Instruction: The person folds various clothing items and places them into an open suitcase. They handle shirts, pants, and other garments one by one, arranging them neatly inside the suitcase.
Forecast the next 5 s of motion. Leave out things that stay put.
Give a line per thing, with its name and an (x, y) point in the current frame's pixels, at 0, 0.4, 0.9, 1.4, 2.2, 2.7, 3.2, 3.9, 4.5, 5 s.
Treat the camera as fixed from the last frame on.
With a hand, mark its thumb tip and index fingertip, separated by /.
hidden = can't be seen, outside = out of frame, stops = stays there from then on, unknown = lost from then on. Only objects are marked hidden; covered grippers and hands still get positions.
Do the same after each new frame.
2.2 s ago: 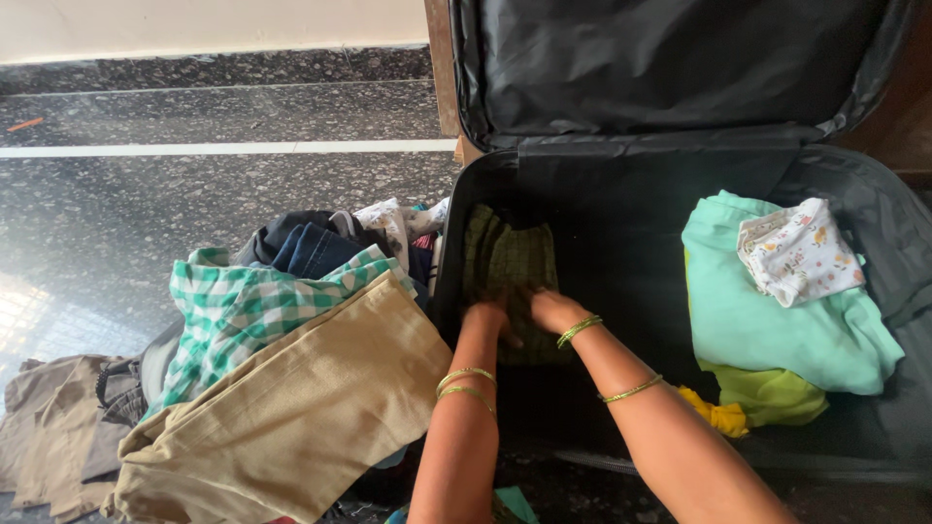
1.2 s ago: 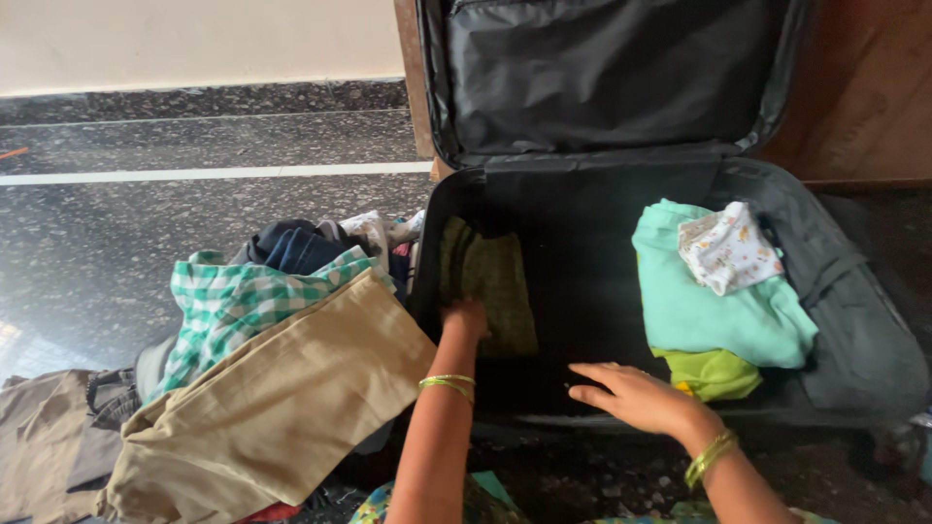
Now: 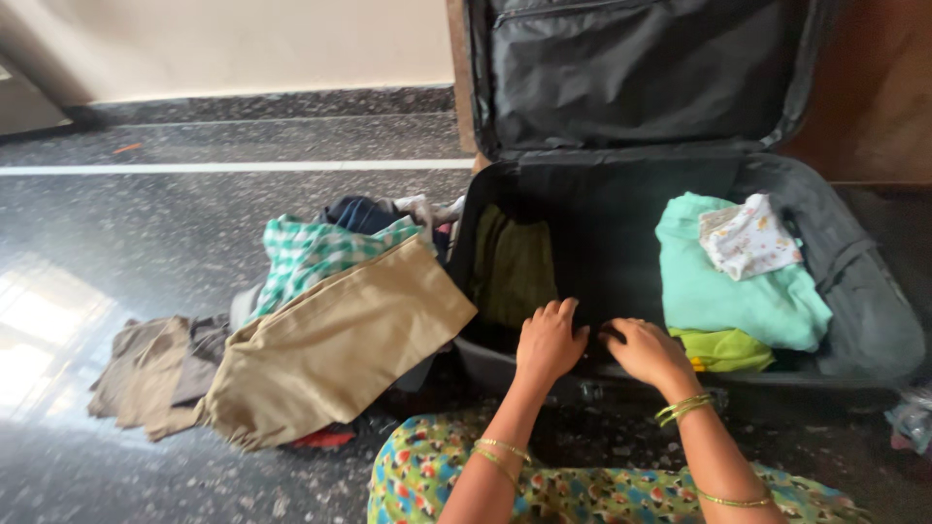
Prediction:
beige pants: (342, 342) (342, 342) (342, 342) (337, 348) (479, 336) (514, 329) (616, 254) (647, 289) (648, 319) (641, 328)
left hand: (585, 329)/(571, 301) (518, 315)/(507, 285) (464, 325)/(432, 281) (443, 304)/(425, 285) (598, 313)/(585, 264) (650, 403)/(644, 388) (563, 362)/(578, 329) (481, 311)/(485, 295) (456, 297)/(466, 285) (467, 295)/(474, 283)
right hand: (603, 334)/(606, 326) (598, 335)/(600, 332) (601, 334)/(602, 336) (600, 336)/(603, 337) (643, 254)/(590, 280) (626, 255)/(625, 265) (796, 172)/(764, 175) (887, 270)/(875, 275) (866, 311)/(869, 300) (863, 305)/(866, 297)

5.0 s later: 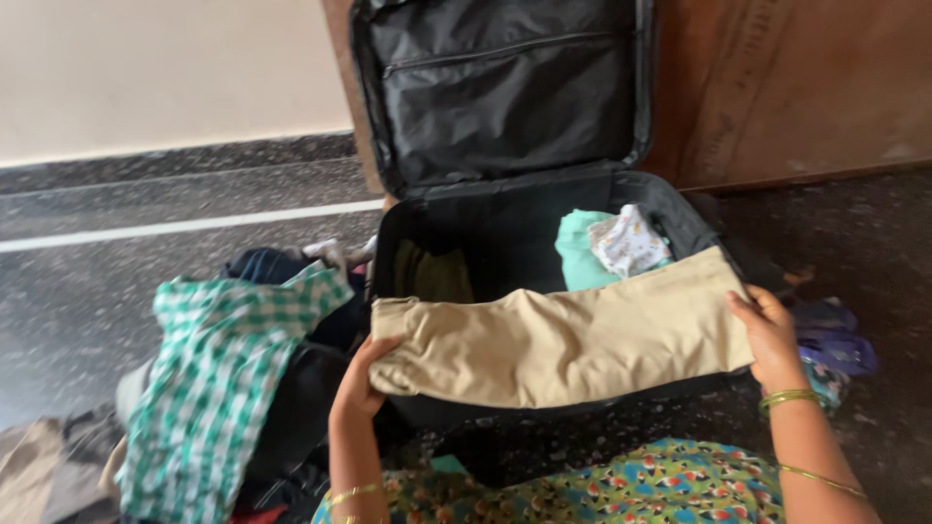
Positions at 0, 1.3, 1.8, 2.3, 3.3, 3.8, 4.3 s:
beige pants: (561, 345) (549, 375) (551, 376) (553, 379) (559, 355) (558, 363) (558, 363)
left hand: (393, 338)/(400, 325) (380, 357)/(388, 335) stops
right hand: (729, 296)/(730, 289) (703, 328)/(726, 326) (699, 335)/(719, 336) (687, 341)/(727, 331) (743, 280)/(740, 282) (706, 292)/(729, 274) (725, 316)/(734, 267)

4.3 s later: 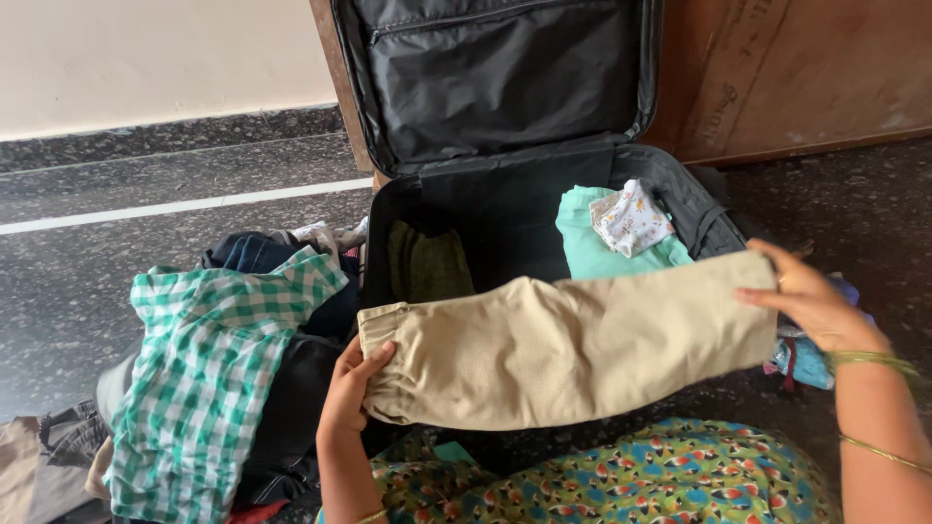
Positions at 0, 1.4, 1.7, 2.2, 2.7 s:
beige pants: (568, 349) (579, 363) (563, 369) (499, 364) (487, 369)
left hand: (389, 346)/(391, 327) (393, 359)/(387, 352) (404, 355)/(399, 348) (422, 345)/(386, 322) (350, 333)/(409, 330)
right hand: (738, 298)/(747, 246) (754, 271)/(754, 261) (616, 269)/(612, 258) (451, 355)/(444, 350) (438, 390)/(408, 339)

